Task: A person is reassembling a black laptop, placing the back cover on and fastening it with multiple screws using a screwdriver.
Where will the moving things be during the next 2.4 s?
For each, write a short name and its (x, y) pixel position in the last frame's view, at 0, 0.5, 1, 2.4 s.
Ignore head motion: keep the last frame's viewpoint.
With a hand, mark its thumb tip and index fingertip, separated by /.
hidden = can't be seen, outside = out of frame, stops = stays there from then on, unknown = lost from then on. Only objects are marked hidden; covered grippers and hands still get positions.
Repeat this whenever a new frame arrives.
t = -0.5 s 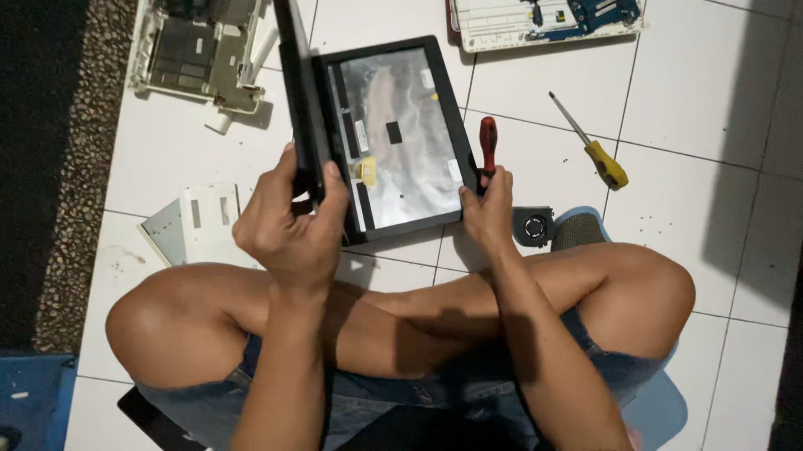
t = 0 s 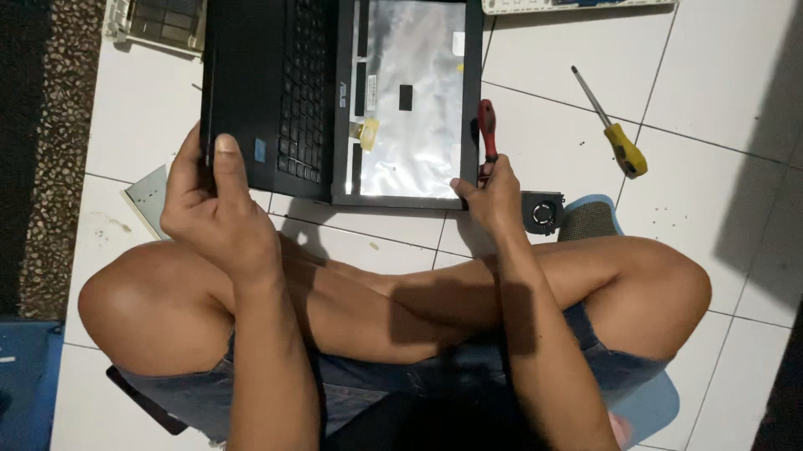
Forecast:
black laptop: (341, 100) (380, 99) (387, 100) (418, 103)
red-handled screwdriver: (487, 132) (480, 140) (477, 144) (516, 133)
left hand: (218, 139)/(205, 124) (308, 156)/(281, 139) (311, 157)/(291, 142) (458, 216)/(467, 191)
right hand: (456, 182)/(485, 175) (464, 179)/(484, 176) (469, 183)/(485, 178) (474, 168)/(499, 170)

